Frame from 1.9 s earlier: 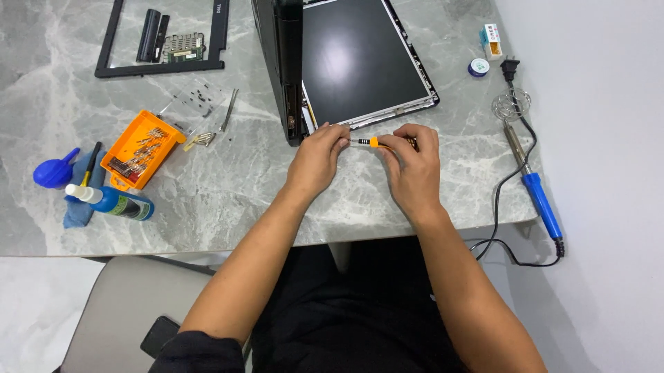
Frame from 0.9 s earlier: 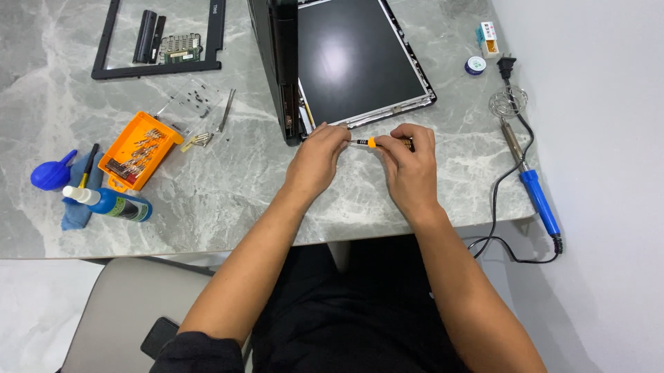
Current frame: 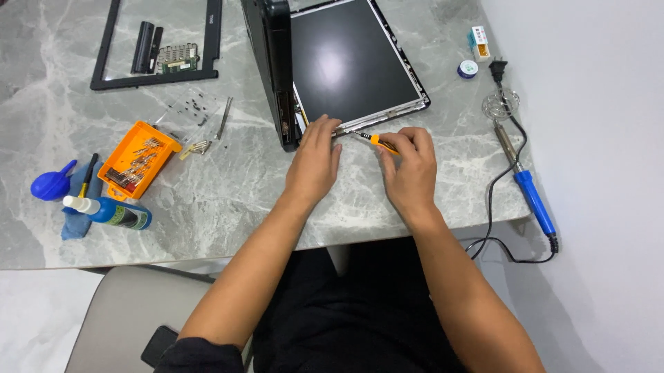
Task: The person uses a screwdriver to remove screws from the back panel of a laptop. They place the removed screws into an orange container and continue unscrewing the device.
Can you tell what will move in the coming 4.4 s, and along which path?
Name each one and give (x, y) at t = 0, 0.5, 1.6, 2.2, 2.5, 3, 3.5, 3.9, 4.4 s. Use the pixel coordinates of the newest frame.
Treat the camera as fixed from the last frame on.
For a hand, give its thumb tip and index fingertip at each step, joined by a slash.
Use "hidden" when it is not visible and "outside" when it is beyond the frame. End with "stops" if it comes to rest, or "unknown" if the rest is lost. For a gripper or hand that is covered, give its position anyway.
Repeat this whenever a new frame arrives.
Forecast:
orange and black screwdriver: (383, 144) (365, 151) (363, 148) (361, 147) (359, 147) (359, 147) (358, 147) (359, 145) hidden
left hand: (339, 145)/(339, 122) (334, 139)/(339, 107) (342, 137)/(339, 133) stops
right hand: (380, 145)/(381, 139) (359, 150)/(365, 145) (362, 151)/(364, 147) (358, 148)/(364, 143) (355, 150)/(361, 145) (357, 146)/(361, 149) (355, 148)/(361, 153) (356, 145)/(363, 150) (351, 149)/(356, 145)

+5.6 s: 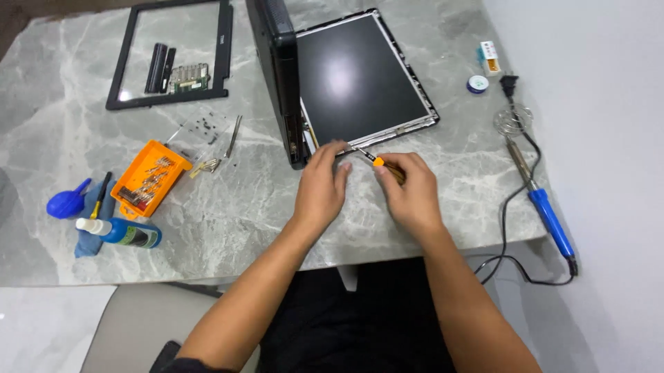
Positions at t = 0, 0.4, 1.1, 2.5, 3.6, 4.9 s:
orange and black screwdriver: (386, 167) (340, 187) (305, 190) (346, 173) (311, 181) (279, 182)
black laptop with exposed screen: (324, 79) (324, 79) (324, 79) (328, 80) (337, 85) (337, 85)
left hand: (346, 164)/(347, 144) (315, 195)/(320, 184) (244, 199)/(247, 197) (349, 163)/(313, 139) (240, 191)/(241, 185) (239, 178)/(255, 189)
right hand: (379, 166)/(380, 158) (334, 191)/(328, 182) (305, 197)/(298, 189) (404, 123)/(430, 96) (318, 188)/(313, 173) (280, 181)/(283, 175)

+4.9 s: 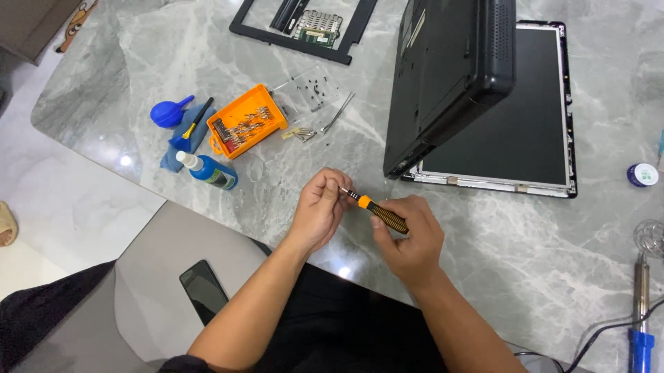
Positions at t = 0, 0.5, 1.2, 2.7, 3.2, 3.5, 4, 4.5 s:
orange and black screwdriver: (376, 209) (380, 209) (385, 209) (455, 219) (438, 225) (435, 222) stops
left hand: (331, 175)/(340, 189) (334, 175)/(341, 191) (341, 176)/(346, 190) (422, 208)/(413, 175) (416, 194)/(412, 181) stops
right hand: (377, 209)/(381, 203) (383, 210)/(386, 204) (382, 209)/(389, 205) (448, 221)/(461, 220) (430, 227)/(445, 229) (427, 227)/(440, 229) stops

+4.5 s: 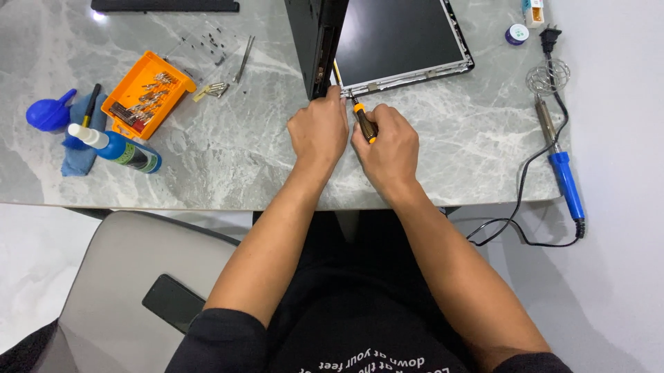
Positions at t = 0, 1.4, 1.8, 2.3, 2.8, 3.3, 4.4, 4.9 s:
orange and black screwdriver: (363, 117) (368, 115) (363, 112) (364, 112) (364, 111) (366, 109) (392, 111) (398, 101)
left hand: (339, 104)/(336, 97) (345, 104)/(339, 100) (347, 103)/(341, 99) (347, 105)/(341, 96) (347, 106)/(351, 91) (348, 107)/(351, 101) (359, 109)/(363, 98) (361, 111)/(359, 104)
right hand: (357, 126)/(369, 120) (367, 120)/(377, 128) (366, 117)/(372, 116) (368, 116)/(371, 119) (368, 114)/(372, 119) (367, 113)/(372, 116) (396, 102)/(389, 103) (402, 95)/(395, 95)

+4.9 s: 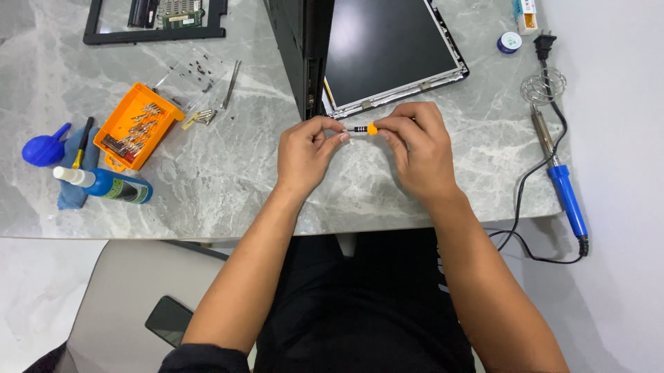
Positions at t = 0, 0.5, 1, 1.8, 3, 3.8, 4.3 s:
orange and black screwdriver: (380, 130) (376, 129) (375, 129) (375, 129) (360, 140) stops
left hand: (347, 135)/(344, 129) (347, 138)/(345, 132) (345, 137)/(344, 131) (346, 137)/(344, 124) (343, 135)/(334, 113) stops
right hand: (383, 124)/(376, 123) (378, 123)/(373, 125) (373, 126)/(371, 122) (370, 130)/(369, 121) (359, 143)/(368, 145) stops

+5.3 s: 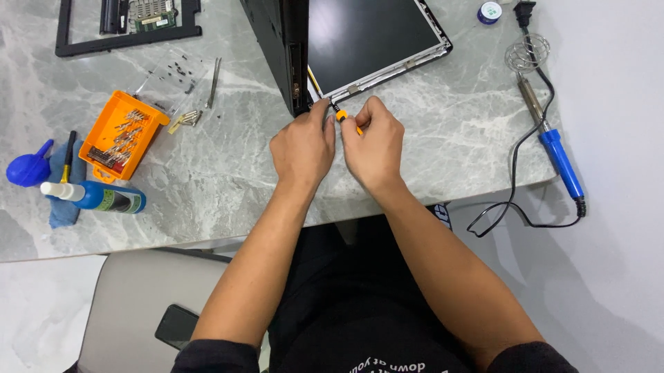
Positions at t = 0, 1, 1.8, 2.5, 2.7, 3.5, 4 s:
orange and black screwdriver: (349, 122) (353, 130) (336, 137) (327, 142) (328, 140) (325, 142) (333, 139)
left hand: (330, 121)/(327, 104) (313, 123)/(319, 117) (302, 116)/(305, 111) (298, 117)/(298, 110) stops
right hand: (350, 118)/(358, 126) (363, 128)/(364, 122) (343, 140)/(342, 134) (328, 146)/(327, 132) (331, 143)/(328, 129) (324, 148)/(326, 130) (331, 144)/(330, 127)

